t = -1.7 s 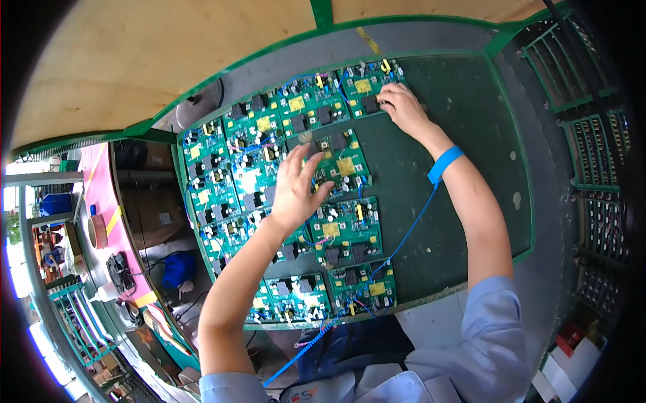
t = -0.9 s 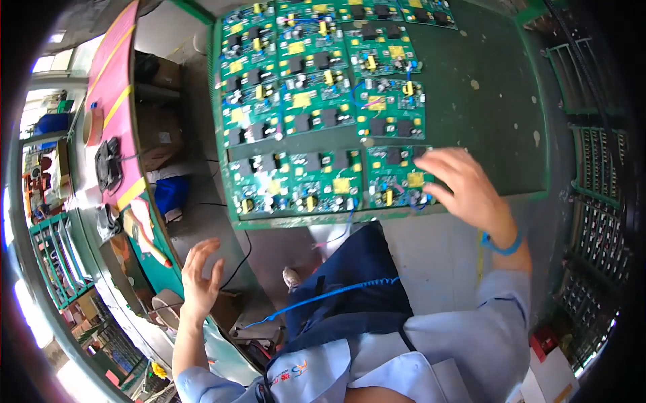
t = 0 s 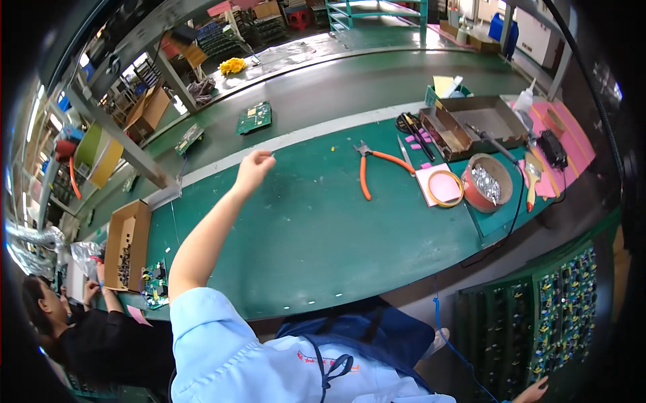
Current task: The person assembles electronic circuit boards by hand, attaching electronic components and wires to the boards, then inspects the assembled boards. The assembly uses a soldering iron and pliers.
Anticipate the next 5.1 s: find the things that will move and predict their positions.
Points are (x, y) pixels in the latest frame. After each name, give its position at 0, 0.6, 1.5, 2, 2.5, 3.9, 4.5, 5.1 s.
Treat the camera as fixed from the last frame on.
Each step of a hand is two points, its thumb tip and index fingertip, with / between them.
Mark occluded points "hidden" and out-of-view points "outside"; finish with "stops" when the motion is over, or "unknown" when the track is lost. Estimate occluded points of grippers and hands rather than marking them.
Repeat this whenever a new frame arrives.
green circuit board with blue wire: (254, 118) (268, 115) (272, 211) (273, 217) (266, 221) (260, 223) (263, 223) (263, 218)
left hand: (275, 160)/(273, 153) (259, 129)/(265, 127) (244, 205)/(255, 199) (246, 214)/(255, 205) (247, 219)/(246, 204) (248, 215)/(249, 206) (249, 215)/(249, 206) (240, 207)/(247, 202)
right hand: (548, 375)/(549, 381) (448, 305)/(451, 287) (306, 179)/(298, 187) (308, 188)/(299, 193) (304, 193)/(295, 198) (299, 194)/(286, 202) (300, 193)/(288, 202) (303, 189)/(290, 197)

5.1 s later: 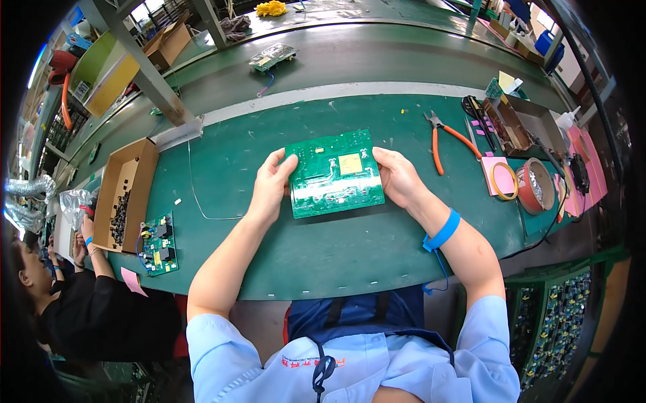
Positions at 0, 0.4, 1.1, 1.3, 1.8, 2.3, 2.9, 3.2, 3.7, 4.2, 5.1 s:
green circuit board with blue wire: (334, 173) (335, 174) (336, 169) (337, 171) (339, 187) (338, 209) (323, 198) (318, 194) (313, 189) (331, 196) (340, 213)
left hand: (291, 155)/(295, 151) (294, 130)/(320, 149) (294, 128)/(315, 143) (301, 149)/(316, 153) (320, 236)/(330, 224) (319, 252)/(326, 232) (312, 249)/(318, 244) (307, 245)/(314, 242) (303, 241)/(310, 237) (312, 242)/(316, 234) (309, 66)/(306, 72)
right hand: (375, 147)/(356, 153) (377, 146)/(358, 151) (381, 139)/(362, 145) (387, 132)/(364, 138) (371, 151)/(357, 157) (359, 166)/(346, 174) (365, 187)/(343, 164) (362, 194)/(340, 175) (373, 197)/(344, 179) (381, 172)/(366, 164) (361, 177)/(353, 174)

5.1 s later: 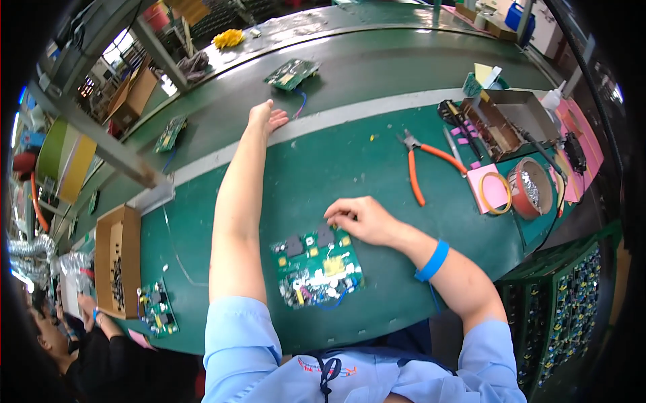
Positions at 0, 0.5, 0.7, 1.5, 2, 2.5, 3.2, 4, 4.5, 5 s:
green circuit board with blue wire: (291, 74) (298, 68) (300, 71) (244, 212) (237, 208) (273, 194) (284, 197) (293, 195) (294, 191) (323, 194)
orange-handled cutting pliers: (422, 158) (422, 158) (422, 158) (419, 155) (385, 152) (334, 207) (334, 212) (335, 215) (424, 150) (432, 160)
left hand: (271, 97)/(270, 103) (292, 82)/(295, 83) (289, 84)/(290, 84) (235, 221)/(244, 208) (238, 222)/(244, 209) (272, 211)/(275, 197) (280, 218)/(281, 201) (279, 218)/(282, 202) (267, 212)/(273, 199) (268, 217)/(279, 203)
right hand: (337, 219)/(329, 216) (335, 220)/(328, 218) (334, 220)/(327, 218) (408, 167)/(429, 138) (396, 172)/(401, 145) (353, 216)/(353, 186) (357, 218)/(349, 195) (352, 220)/(351, 202) (418, 160)/(432, 139) (368, 170)/(352, 174)

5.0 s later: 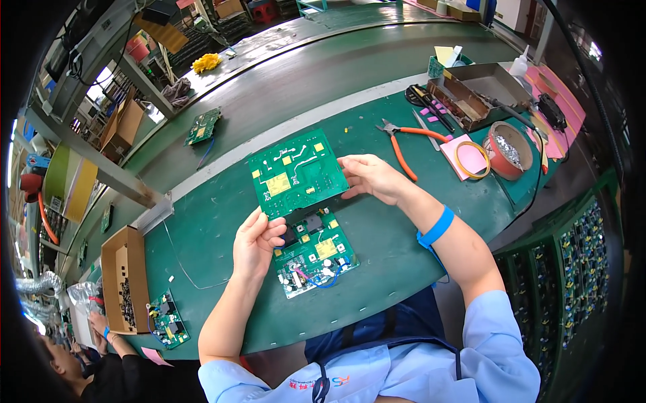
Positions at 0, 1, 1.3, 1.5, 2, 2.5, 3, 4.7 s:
green circuit board with blue wire: (298, 174) (301, 219) (291, 215) (296, 219) (299, 224) (310, 245) stops
green circuit board with blue wire: (204, 126) (204, 126) (204, 126) (204, 126) (204, 126) (204, 126) (204, 126) (251, 96)
left hand: (260, 214)/(269, 202) (237, 197)/(278, 199) (248, 205)/(254, 194) (256, 209)/(259, 198) (256, 215)/(259, 204) (274, 233)/(276, 221) (257, 247)/(267, 237) (271, 113)/(255, 105)
right hand: (343, 159)/(331, 166) (350, 193)/(336, 193) (340, 194)/(324, 189) (337, 188)/(328, 169) (337, 203)/(322, 176) (342, 229)/(322, 199) (344, 233)/(322, 203) (345, 191)/(341, 185)

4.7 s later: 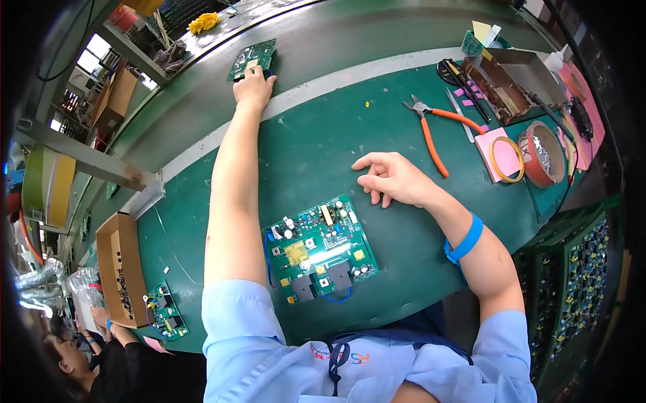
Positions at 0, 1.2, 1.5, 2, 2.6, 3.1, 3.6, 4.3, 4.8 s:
green circuit board with blue wire: (252, 59) (235, 76) (259, 120) (284, 186) (294, 179) (293, 180) (293, 181) (288, 183) (282, 179)
left hand: (275, 78)/(257, 68) (217, 88)/(213, 85) (221, 139)/(228, 123) (257, 192)/(260, 167) (263, 188)/(265, 164) (263, 187)/(266, 165) (265, 187)/(268, 166) (252, 190)/(255, 166) (245, 195)/(245, 164)
right hand: (362, 181)/(356, 170) (359, 179)/(353, 172) (365, 154)/(354, 154) (369, 163)/(348, 155) unknown

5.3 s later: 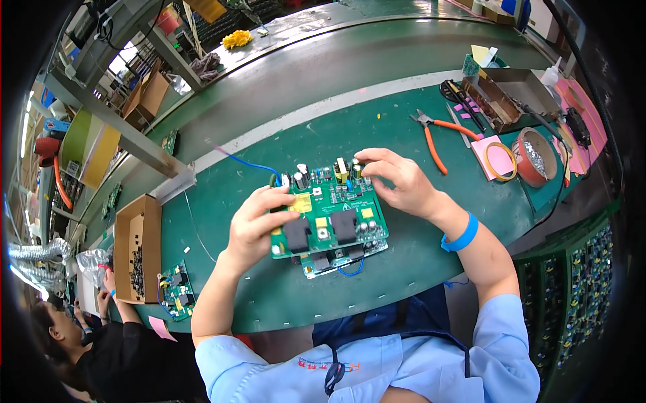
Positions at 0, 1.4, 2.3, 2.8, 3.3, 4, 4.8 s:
green circuit board with blue wire: (326, 210) (338, 224) (346, 218) (346, 218) (346, 218) (346, 218) (335, 213)
left hand: (285, 223)/(294, 213) (299, 204)/(292, 184) (350, 236)/(333, 185) (347, 236)/(332, 186) (349, 232)/(333, 182) (280, 232)/(279, 217) (266, 207)/(270, 201)
right hand: (374, 178)/(366, 171) (361, 189)/(355, 171) (370, 150)/(368, 141) (388, 123)/(386, 122) (438, 104)/(437, 98) (391, 189)/(379, 183) (357, 247)/(342, 234)

